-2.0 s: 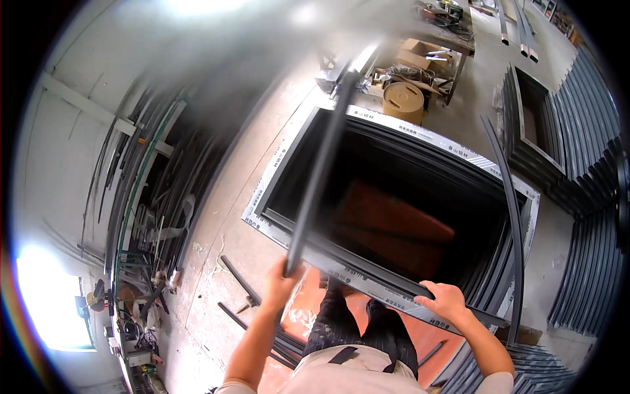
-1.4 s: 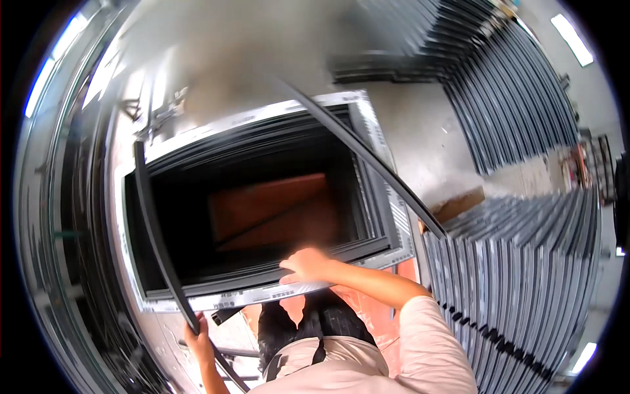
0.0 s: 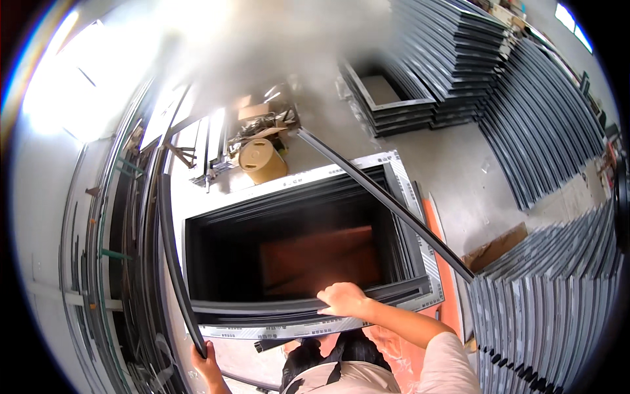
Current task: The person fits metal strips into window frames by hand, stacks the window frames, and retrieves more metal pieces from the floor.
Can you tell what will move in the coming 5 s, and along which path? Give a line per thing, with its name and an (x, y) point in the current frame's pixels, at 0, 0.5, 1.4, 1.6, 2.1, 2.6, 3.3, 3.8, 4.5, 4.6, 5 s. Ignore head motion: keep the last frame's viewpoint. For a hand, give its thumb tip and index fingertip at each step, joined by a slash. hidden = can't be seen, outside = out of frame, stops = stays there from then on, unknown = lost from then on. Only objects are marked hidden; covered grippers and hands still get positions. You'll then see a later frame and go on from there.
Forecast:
long black metal strip: (180, 291) (187, 305) (186, 383) (204, 392) outside outside outside outside outside outside outside
long dark metal strip: (310, 307) (366, 186) (289, 243) (220, 336) outside outside (301, 392) (303, 388) (269, 393) outside outside
long dark metal strip: (389, 202) (380, 181) (302, 228) (224, 329) outside outside outside outside outside outside outside
left hand: (208, 343)/(205, 346) (208, 351)/(210, 355) (207, 381)/(215, 377) (226, 384)/(234, 379) outside/(268, 393) (285, 392)/(289, 389) (317, 386)/(325, 384) (321, 383)/(328, 379) outside outside outside
right hand: (321, 313)/(329, 300) (414, 234)/(426, 226) (366, 290)/(365, 281) (290, 364)/(284, 352) outside outside (312, 388)/(320, 382) (319, 384)/(327, 378) (286, 389)/(288, 380) (287, 385)/(290, 378) (296, 353)/(293, 347)

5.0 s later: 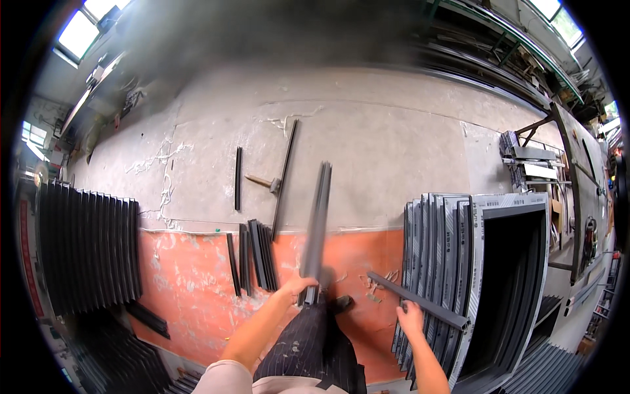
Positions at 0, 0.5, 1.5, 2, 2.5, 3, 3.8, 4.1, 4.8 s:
long black metal strip: (313, 234) (295, 189) (286, 184) stops
long dark metal strip: (317, 234) (299, 188) (307, 196) stops
long dark metal strip: (320, 234) (301, 186) (319, 178) stops
grey metal strip: (418, 300) (409, 305) (387, 240) (342, 263) (341, 274) (370, 290) (476, 354) (445, 377) (452, 343)
left hand: (311, 281)/(311, 277) (296, 236)/(283, 225) (287, 309)/(286, 310) (282, 319)/(282, 319) (287, 297)/(290, 300) (379, 232)/(379, 236) (480, 340)/(506, 327) (449, 371)/(459, 357) (452, 347)/(455, 332)
right hand: (397, 307)/(401, 302) (429, 324)/(431, 315) (390, 290)/(400, 280) (340, 294)/(350, 278) (345, 320)/(353, 300) (370, 362)/(388, 346) (457, 385)/(462, 383) (441, 391)/(448, 388) (440, 382)/(445, 380)

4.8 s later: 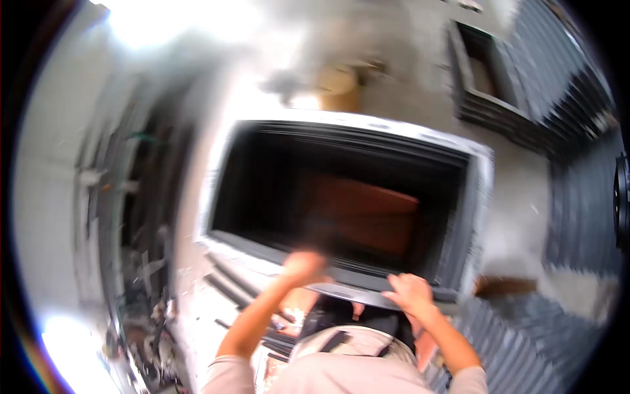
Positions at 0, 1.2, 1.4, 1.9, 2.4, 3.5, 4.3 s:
grey metal strip: (335, 272) (333, 274) (309, 267) (269, 312) (249, 308) (205, 304) (209, 312)
left hand: (330, 280)/(321, 266) (317, 276)/(308, 262) (321, 282)/(309, 264) (271, 326)/(257, 322) (276, 376)/(277, 376) (264, 362)/(270, 360) (260, 368)/(265, 366)
right hand: (385, 297)/(396, 285) (371, 290)/(384, 283) (394, 300)/(399, 276) (351, 323)/(358, 303) (263, 312)/(270, 313) (214, 323)/(224, 317) (217, 303)/(220, 302)

